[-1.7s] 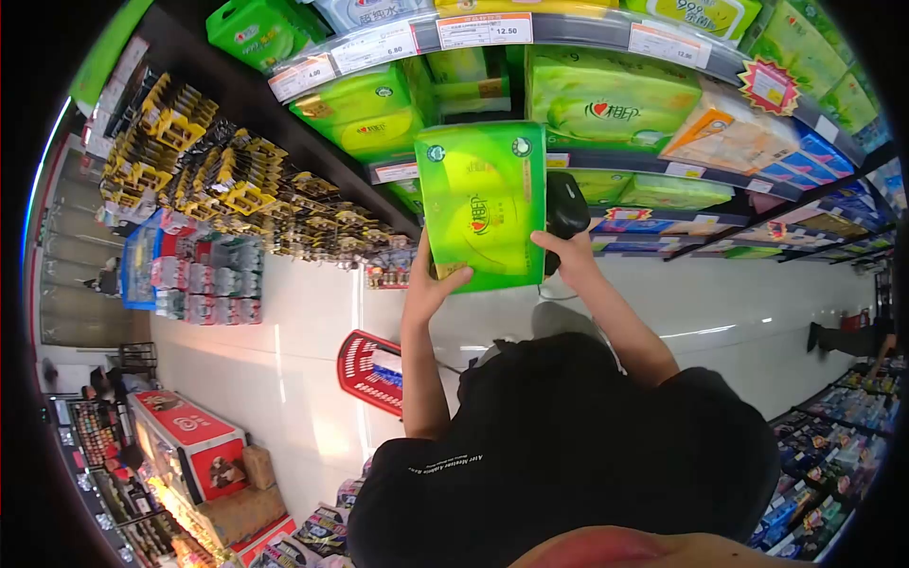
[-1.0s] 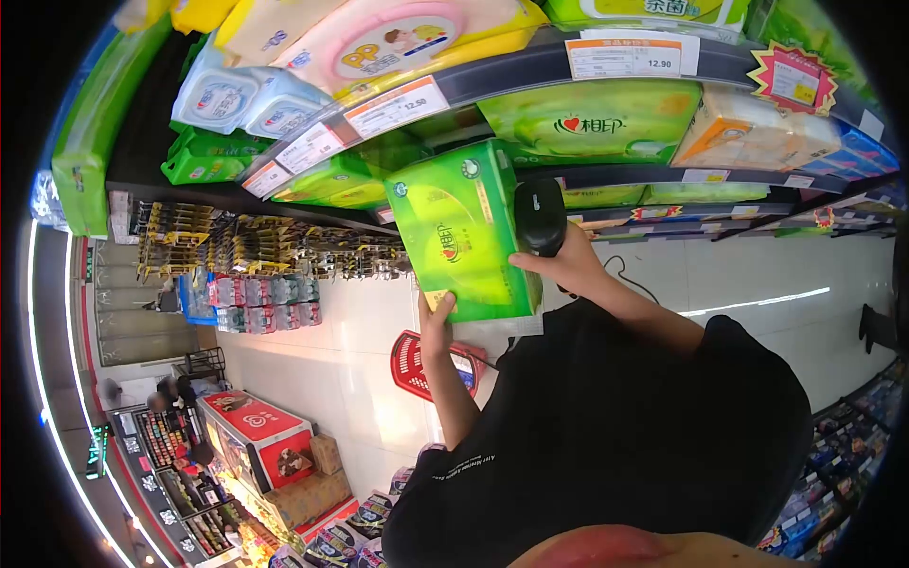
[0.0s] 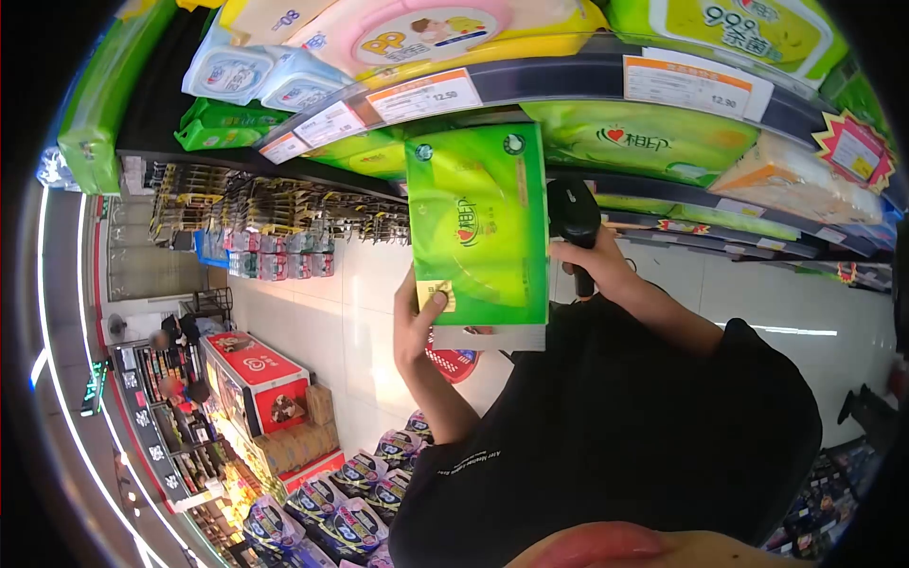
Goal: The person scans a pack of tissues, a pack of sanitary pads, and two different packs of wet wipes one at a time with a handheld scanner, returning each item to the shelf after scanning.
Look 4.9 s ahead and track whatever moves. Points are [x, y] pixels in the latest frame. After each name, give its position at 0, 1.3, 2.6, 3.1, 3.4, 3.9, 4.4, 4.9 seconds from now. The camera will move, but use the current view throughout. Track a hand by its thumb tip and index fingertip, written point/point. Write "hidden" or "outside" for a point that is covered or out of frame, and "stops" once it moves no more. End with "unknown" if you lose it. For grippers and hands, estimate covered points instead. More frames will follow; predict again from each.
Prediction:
black handheld barcode scanner: [572, 213] [585, 194] [581, 133] [604, 146] [606, 157] [534, 202] [542, 197] [558, 202]
green and yellow tissue three-pack: [476, 227] [488, 223] [436, 170] [441, 162] [455, 194] [412, 309] [399, 282] [441, 243]
left hand: [446, 296]/[437, 259] [460, 271]/[452, 235] [420, 213]/[349, 203] [422, 214]/[367, 196] [437, 229]/[392, 176] [385, 360]/[329, 314] [378, 339]/[312, 295] [413, 302]/[403, 270]
right hand: [552, 251]/[555, 239] [564, 225]/[561, 201] [592, 165]/[591, 122] [625, 181]/[622, 139] [630, 192]/[623, 142] [564, 225]/[550, 196] [581, 215]/[554, 168] [594, 206]/[547, 164]

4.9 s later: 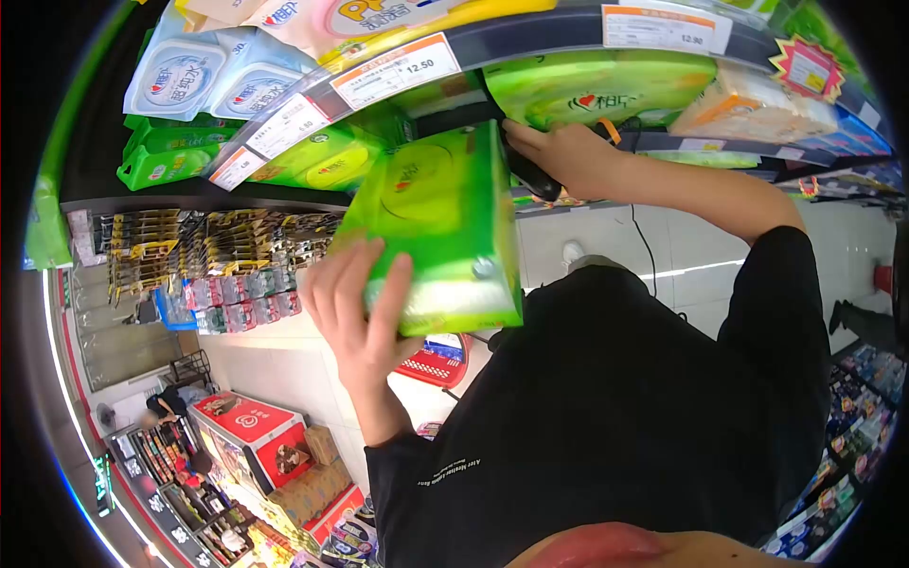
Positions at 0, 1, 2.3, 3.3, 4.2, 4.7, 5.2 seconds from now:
black handheld barcode scanner: [531, 170] [539, 182] [535, 192] [599, 167] [595, 151] [632, 270] [719, 206]
green and yellow tissue three-pack: [433, 227] [434, 142] [425, 120] stops
wide green tissue six-pack: [596, 92] [596, 92] [596, 92] [596, 92] [565, 101] [586, 156] [608, 178]
left hand: [420, 297]/[405, 261] [417, 192]/[402, 133] [456, 162]/[398, 146] [472, 179]/[436, 158] [503, 185]/[496, 169] [480, 164]/[547, 154] [533, 186]/[539, 164]
right hand: [567, 167]/[513, 135] [577, 178]/[531, 150] [575, 187]/[540, 162] [610, 180]/[586, 124] [625, 177]/[601, 82] [646, 279]/[641, 225] [710, 207]/[700, 203]

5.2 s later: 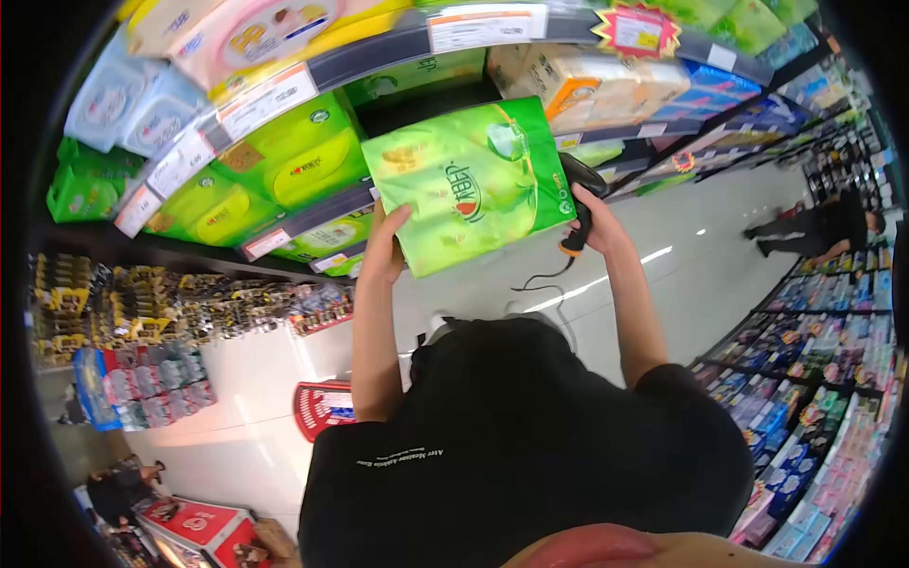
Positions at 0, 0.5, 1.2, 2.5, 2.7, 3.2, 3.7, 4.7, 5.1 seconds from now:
black handheld barcode scanner: [582, 185] [618, 228] [655, 274] [602, 244] [608, 211] [605, 191] [588, 147] [585, 126] [592, 148]
wide green tissue six-pack: [469, 185] [471, 264] [472, 307] [483, 275] [488, 247] [478, 181] [466, 174] [447, 117] [448, 110]
left hand: [399, 206]/[405, 189] [398, 296]/[412, 258] [428, 349]/[454, 288] [427, 306]/[432, 286] [449, 307]/[431, 269] [406, 222]/[388, 196] [401, 202]/[397, 196] [409, 150]/[349, 131] [445, 140]/[445, 119]
right hand: [573, 188]/[564, 189] [608, 256]/[607, 230] [669, 305]/[644, 277] [589, 289]/[586, 242] [579, 252]/[578, 211] [561, 225]/[572, 182] [560, 185]/[564, 153] [559, 150]/[553, 112] [555, 175]/[559, 165]

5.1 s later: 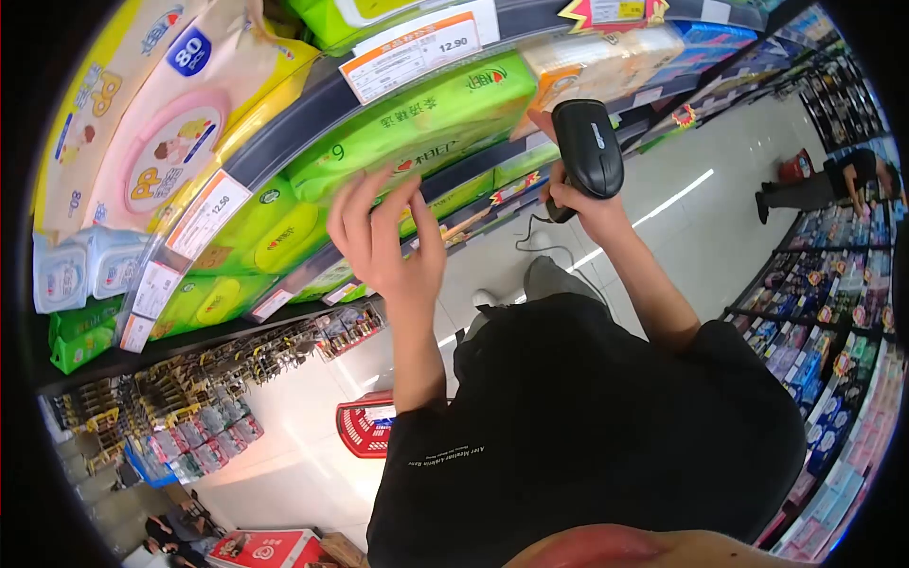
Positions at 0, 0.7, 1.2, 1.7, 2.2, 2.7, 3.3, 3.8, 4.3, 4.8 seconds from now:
black handheld barcode scanner: [587, 151] [655, 159] [698, 127] [689, 121] [684, 151] [752, 217] [697, 344] [647, 402] [654, 396] [677, 252]
wide green tissue six-pack: [415, 135] [388, 137] stops
orange and cream tissue pack: [599, 68] [638, 67] [633, 62] [609, 122] [606, 182] [558, 269] [533, 332] [519, 354] [518, 345] [567, 306]
left hand: [412, 193]/[404, 173] [600, 87]/[593, 55] [616, 98]/[606, 44] [534, 184]/[522, 175] [541, 238]/[523, 223] [500, 325]/[492, 275] [467, 391]/[458, 346] [457, 406]/[453, 364] [453, 396]/[450, 358] [470, 348]/[475, 316]
right hand: [550, 191]/[552, 177] [637, 188]/[635, 158] [696, 146]/[674, 113] [697, 140]/[664, 114] [689, 182]/[672, 155] [765, 253]/[745, 228] [706, 384]/[688, 372] [657, 435]/[637, 423] [661, 431]/[646, 425] [670, 298]/[661, 265]

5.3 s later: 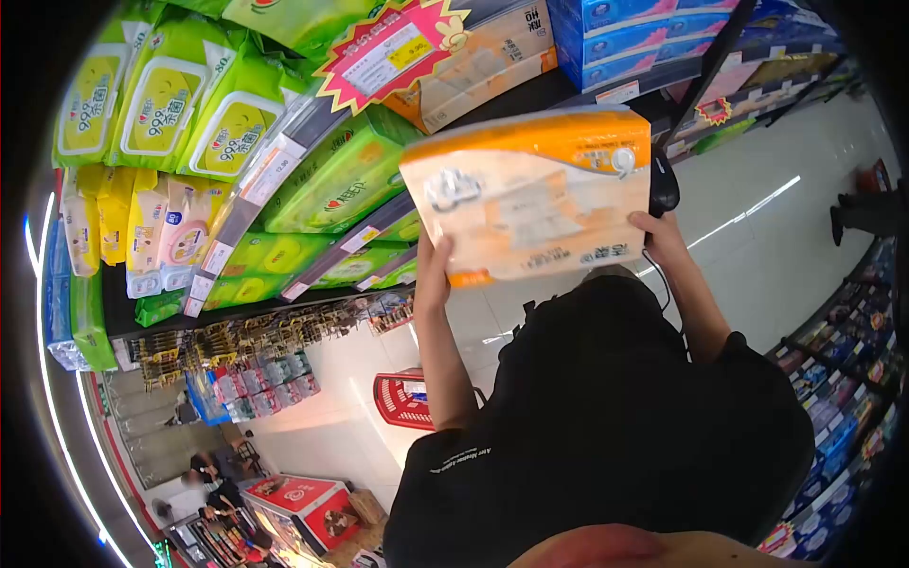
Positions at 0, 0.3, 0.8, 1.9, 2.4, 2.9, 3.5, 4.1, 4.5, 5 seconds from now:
black handheld barcode scanner: [662, 187] [636, 125] [627, 101] [654, 135] [687, 176] [725, 144] [724, 87] [723, 148] [729, 202] [650, 353]
orange and cream tissue pack: [528, 196] [508, 155] [517, 141] [497, 87] [490, 90] stops
blue Vinda tissue pack: [611, 40] [611, 40] [611, 40] [611, 40] [611, 40] [615, 28] [606, 104] [623, 193] [593, 250] [580, 297]
left hand: [447, 239]/[442, 218] [430, 202]/[447, 193] [425, 235]/[425, 204] [481, 120]/[421, 92] [560, 121]/[556, 84] [641, 31]/outside [603, 105]/[596, 91] [631, 200]/[623, 191] [594, 280]/[591, 246] [556, 362]/[560, 320]
right hand: [627, 215]/[624, 186] [612, 163]/[623, 118] [615, 116]/[611, 121] [636, 163]/[625, 133] [660, 199]/[663, 177] [705, 166]/[702, 140] [738, 112]/[689, 79] [732, 178]/[713, 150] [737, 241]/[728, 217] [659, 392]/[649, 376]

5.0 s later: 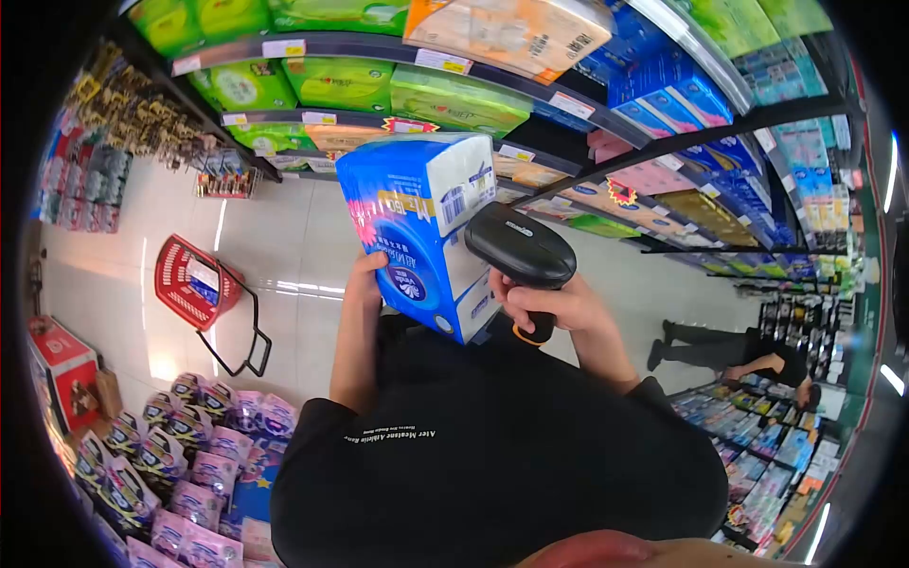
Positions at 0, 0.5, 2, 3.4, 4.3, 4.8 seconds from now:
black handheld barcode scanner: [520, 248] [476, 268] [630, 220] [674, 142] [658, 192] [687, 192]
blue Vinda tissue pack: [419, 234] [386, 257] [615, 159] [693, 88] [707, 82] [707, 82]
blue Vinda tissue pack: [670, 102] [670, 102] [670, 102] [670, 102] [678, 106] [637, 152]
left hand: [378, 256]/[400, 227] [351, 280]/[370, 245] [559, 198]/[542, 138] [660, 145]/[640, 75] [679, 114]/[694, 79] [648, 130]/[622, 121]
right hand: [512, 297]/[504, 278] [466, 320]/[460, 302] [602, 220]/[604, 195] [658, 152]/[658, 133] [641, 198]/[647, 180] [679, 203]/[671, 182]

